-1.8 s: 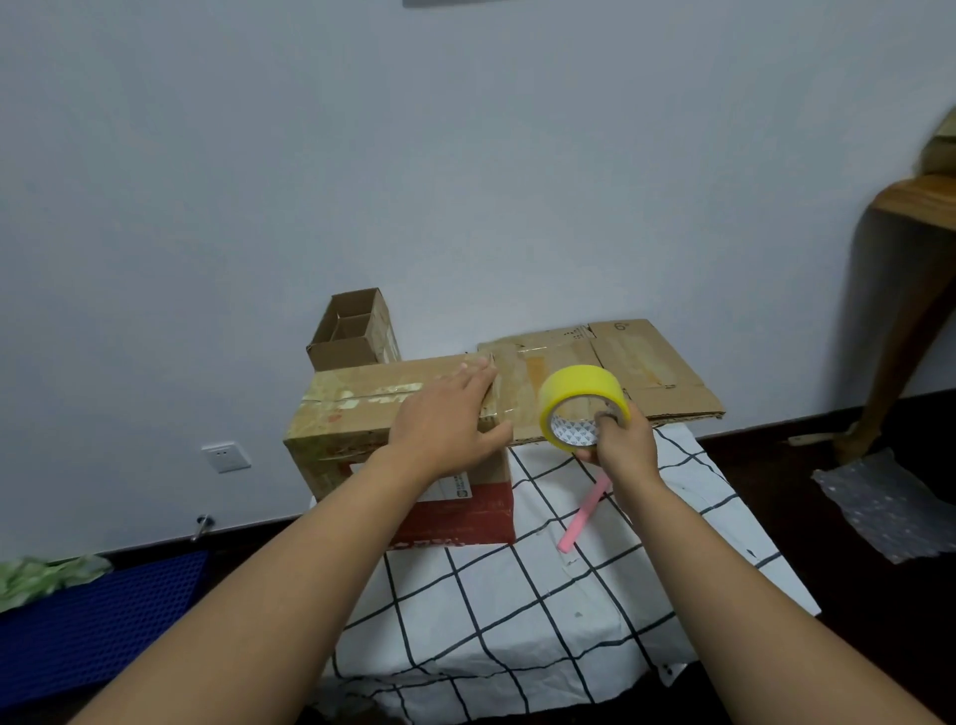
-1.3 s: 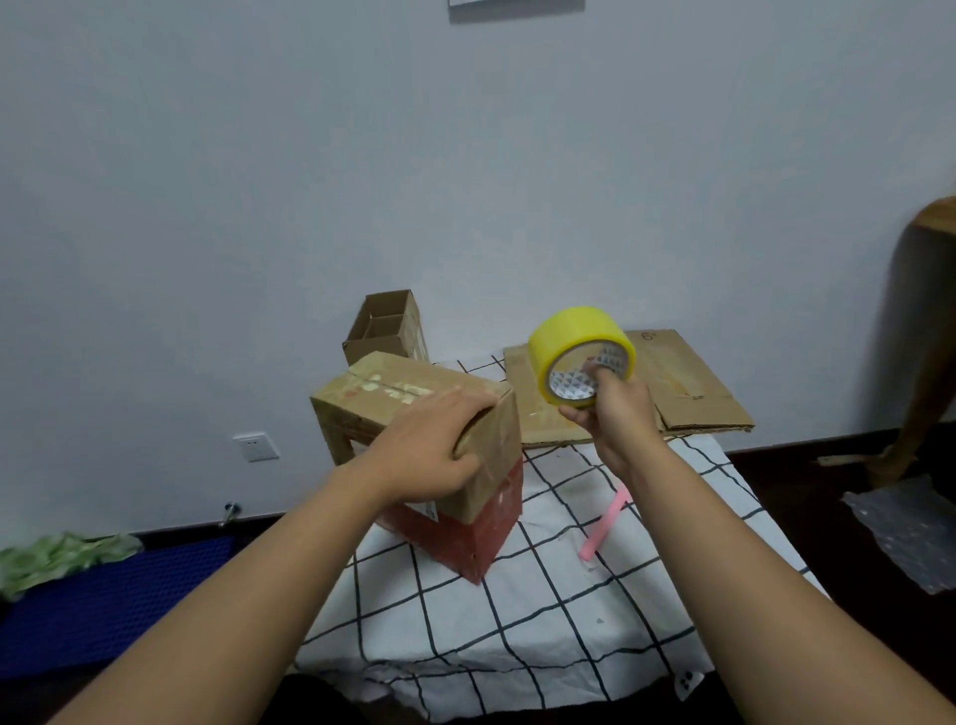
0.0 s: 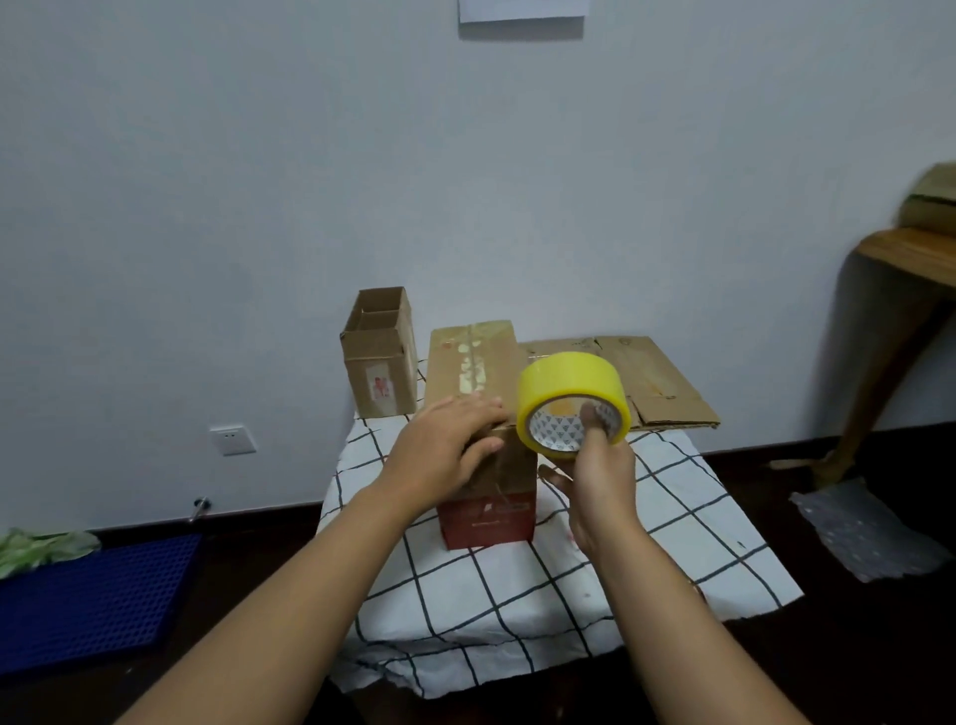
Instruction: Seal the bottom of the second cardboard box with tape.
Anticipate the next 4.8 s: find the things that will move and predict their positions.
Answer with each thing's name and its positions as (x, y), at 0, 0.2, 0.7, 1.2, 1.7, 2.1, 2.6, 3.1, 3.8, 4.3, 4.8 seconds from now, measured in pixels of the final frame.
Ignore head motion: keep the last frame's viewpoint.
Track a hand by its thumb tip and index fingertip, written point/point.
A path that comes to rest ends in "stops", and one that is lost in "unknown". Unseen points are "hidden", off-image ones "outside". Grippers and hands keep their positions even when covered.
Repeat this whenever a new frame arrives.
yellow tape roll: (572, 405) (574, 409) (570, 398) (557, 398) (539, 372) (531, 349) (534, 361) (570, 369) (589, 397) (593, 408) (595, 414)
left hand: (500, 441)/(507, 413) (499, 443)/(505, 415) (490, 363)/(505, 401) (494, 391)/(494, 402) (475, 367)/(481, 386) (438, 381)/(444, 388) (423, 378)/(428, 386) (392, 398)/(397, 405) (408, 403)/(408, 415) (416, 419)/(414, 430) (420, 420)/(417, 431)
right hand: (585, 406)/(571, 418) (590, 403)/(574, 424) (602, 405)/(588, 401) (590, 406)/(581, 402) (537, 401)/(563, 355) (562, 364)/(567, 284) (557, 355)/(556, 326) (588, 350)/(570, 319) (607, 378)/(594, 350) (613, 388)/(598, 363) (617, 394)/(598, 371)

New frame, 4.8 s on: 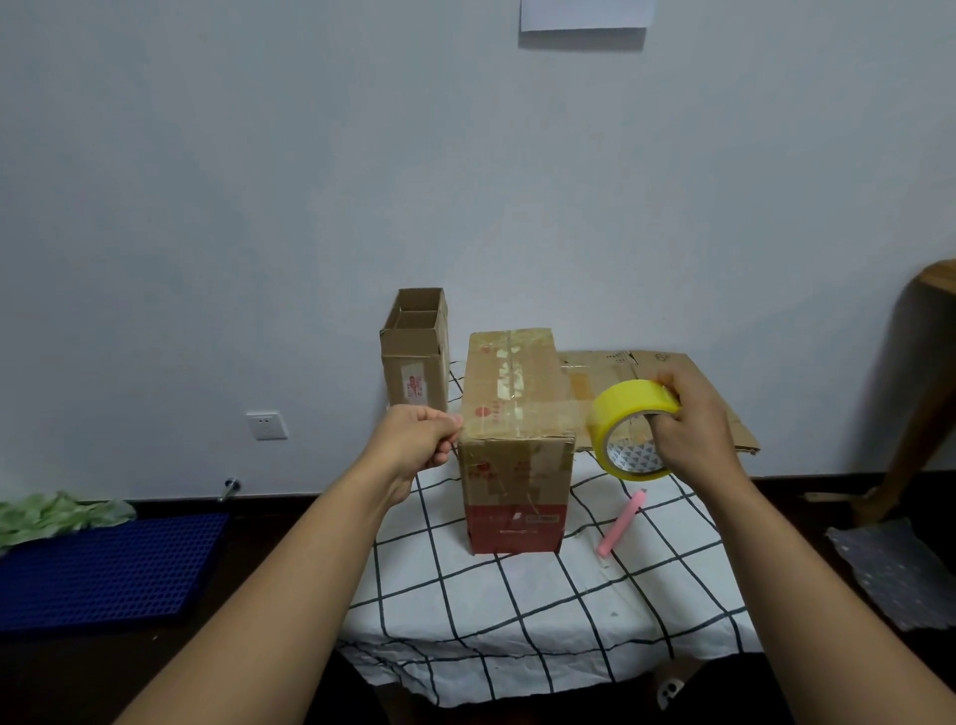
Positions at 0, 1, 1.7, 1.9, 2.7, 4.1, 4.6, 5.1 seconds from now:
brown and red cardboard box: (515, 439) (515, 439) (515, 439) (514, 439) (483, 442) stops
yellow tape roll: (636, 431) (619, 454) (613, 458) (614, 459) (575, 462) (583, 461) (575, 464) (588, 475)
left hand: (459, 423)/(457, 433) (452, 423)/(460, 410) (443, 433)/(449, 406) (486, 451)/(452, 406) (444, 432)/(448, 415) (535, 460)/(528, 430) (530, 462)/(525, 439) (544, 449)/(527, 437)
right hand: (661, 412)/(642, 387) (642, 442)/(628, 419) (631, 448)/(619, 421) (632, 449)/(620, 421) (598, 455)/(590, 424) (592, 479)/(590, 447) (554, 490)/(567, 467) (590, 493)/(597, 461)

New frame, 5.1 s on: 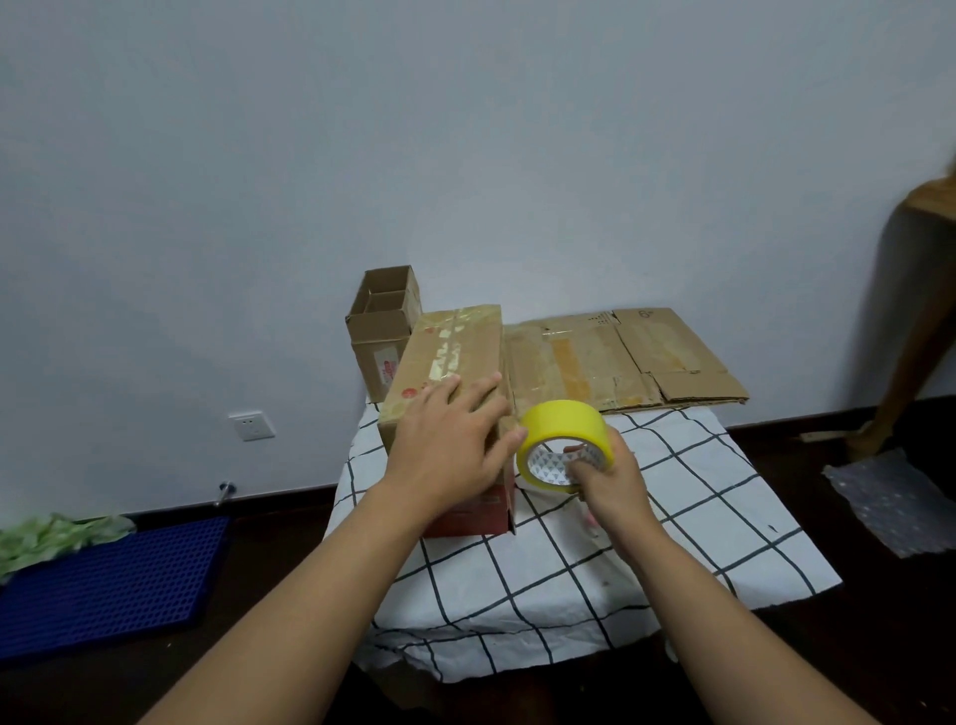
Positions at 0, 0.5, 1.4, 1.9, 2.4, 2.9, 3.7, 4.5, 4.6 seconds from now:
yellow tape roll: (565, 447) (556, 457) (556, 457) (556, 457) (556, 457) (556, 457) (560, 469) (549, 364) (540, 362)
pink utility knife: (598, 496) (598, 496) (642, 358) (577, 352) (568, 365) (567, 364) (573, 404) (592, 322) (576, 320)
left hand: (515, 425)/(498, 414) (503, 409)/(488, 381) (508, 408)/(493, 378) (531, 449)/(497, 363) (536, 460)/(493, 368) (538, 459)/(493, 369) (540, 460)/(494, 367) (507, 419)/(469, 381) (506, 430)/(461, 382)
right hand: (572, 463)/(577, 430) (599, 496)/(592, 473) (636, 370)/(623, 374) (564, 343)/(560, 372) (555, 357)/(549, 381) (551, 355)/(545, 379) (525, 418)/(567, 410) (547, 312)/(592, 317) (537, 310)/(581, 312)

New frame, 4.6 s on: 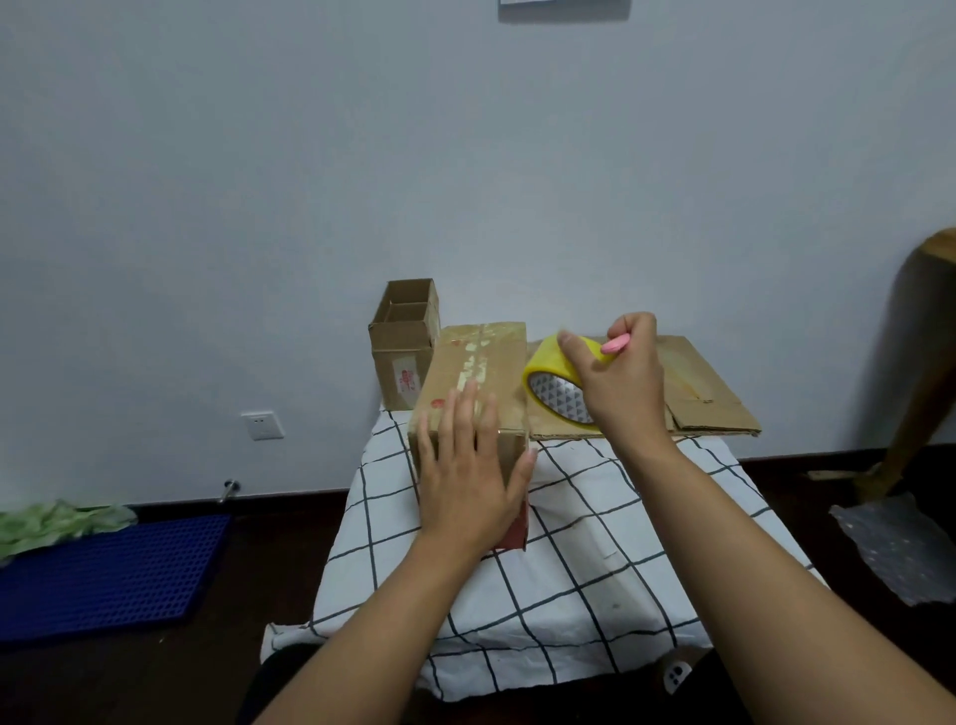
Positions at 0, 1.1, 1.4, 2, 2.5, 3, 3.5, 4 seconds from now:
brown and red cardboard box: (472, 433) (469, 433) (490, 406) (469, 436) (466, 430) (509, 400) (506, 446) (502, 449)
yellow tape roll: (568, 381) (615, 376) (631, 358) (626, 359) (638, 383) (630, 392) (613, 430) (609, 434)
pink utility knife: (617, 344) (668, 341) (693, 325) (691, 317) (689, 344) (692, 341) (649, 362) (637, 363)
left hand: (528, 446)/(486, 395) (514, 416)/(487, 382) (470, 407)/(468, 360) (460, 424)/(446, 368) (566, 426)/(536, 391) (481, 425)/(501, 371) (496, 456)/(495, 397) (555, 408)/(557, 413)
right hand: (568, 331)/(610, 336) (618, 323)/(664, 331) (639, 304)/(689, 315) (633, 301)/(684, 307) (640, 332)/(685, 338) (631, 332)/(679, 337) (586, 368)/(640, 364) (571, 378)/(627, 362)

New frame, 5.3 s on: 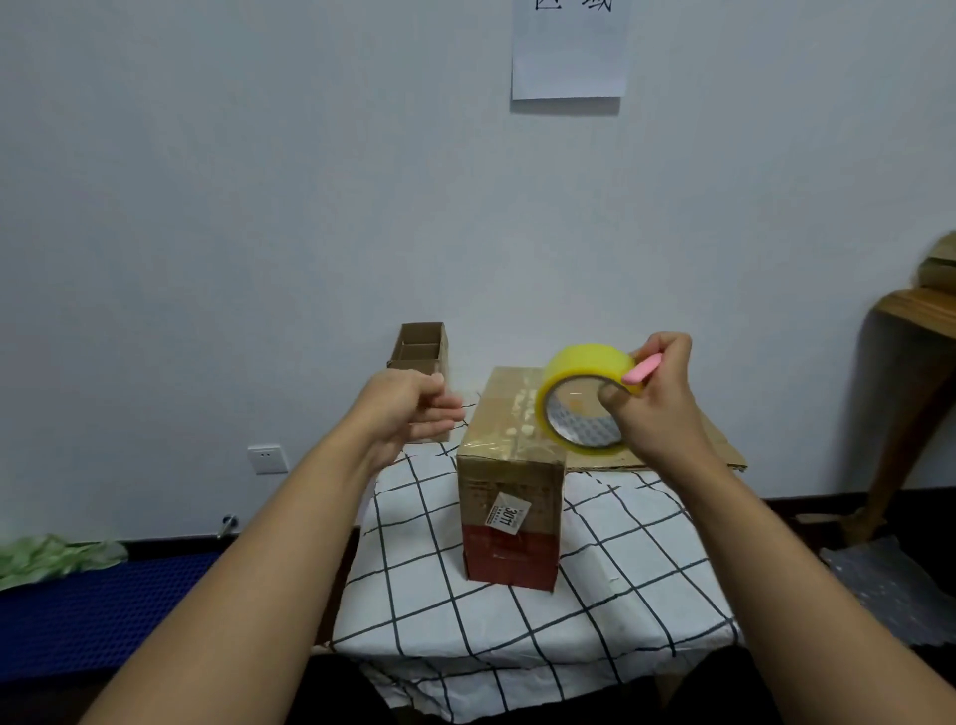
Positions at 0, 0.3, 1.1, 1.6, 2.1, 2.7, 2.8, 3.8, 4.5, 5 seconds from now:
yellow tape roll: (589, 399) (594, 424) (601, 438) (618, 454) (626, 464) (615, 482) (611, 484) (609, 489) stops
pink utility knife: (645, 368) (633, 372) (618, 378) (617, 389) (625, 399) (627, 424) (629, 429) (632, 441) stops
left hand: (445, 382)/(452, 396) (454, 415)/(456, 434) (459, 433)/(455, 447) (447, 433)/(442, 454) (458, 439)/(452, 462) (457, 437)/(454, 454) (448, 428)/(449, 426) (482, 461)/(459, 430) (464, 450)/(464, 432) (457, 443)/(463, 431)
right hand: (602, 389)/(634, 358) (604, 406)/(619, 372) (559, 406)/(603, 383) (568, 429)/(603, 396) (577, 437)/(609, 408) (577, 452)/(618, 436) (578, 454)/(620, 439) (584, 457)/(623, 446) stops

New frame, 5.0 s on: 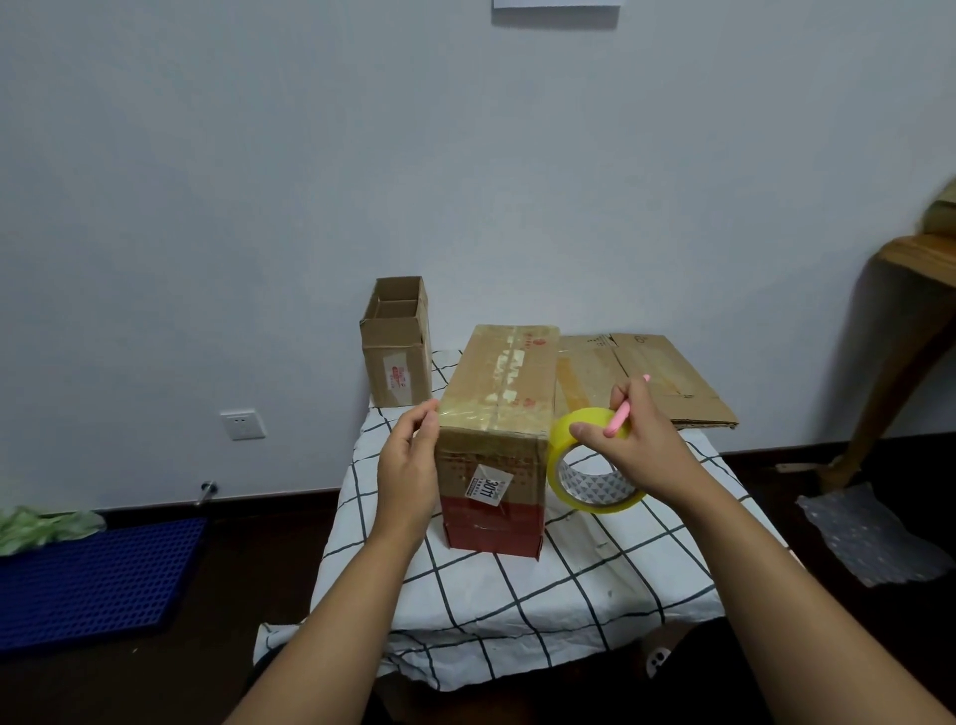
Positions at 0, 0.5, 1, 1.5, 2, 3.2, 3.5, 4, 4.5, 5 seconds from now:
yellow tape roll: (597, 460) (598, 460) (598, 461) (599, 462) (594, 461) (592, 484) stops
pink utility knife: (624, 408) (625, 408) (627, 409) (627, 410) (649, 433) (720, 419) (655, 393) (633, 394) (612, 389) (611, 395)
left hand: (433, 411)/(440, 397) (490, 418)/(454, 396) (528, 416)/(497, 415) (546, 432)/(494, 419) (537, 443)/(548, 414) (543, 435)/(540, 409) (537, 440)/(538, 410) (545, 445)/(537, 409) stops
right hand: (571, 426)/(612, 412) (572, 427)/(612, 414) (571, 428)/(614, 413) (573, 429)/(616, 414) (581, 448)/(632, 432) (689, 397)/(680, 408) (646, 365)/(614, 392) (607, 380)/(603, 413) (589, 376)/(588, 399) (595, 386)/(588, 409)

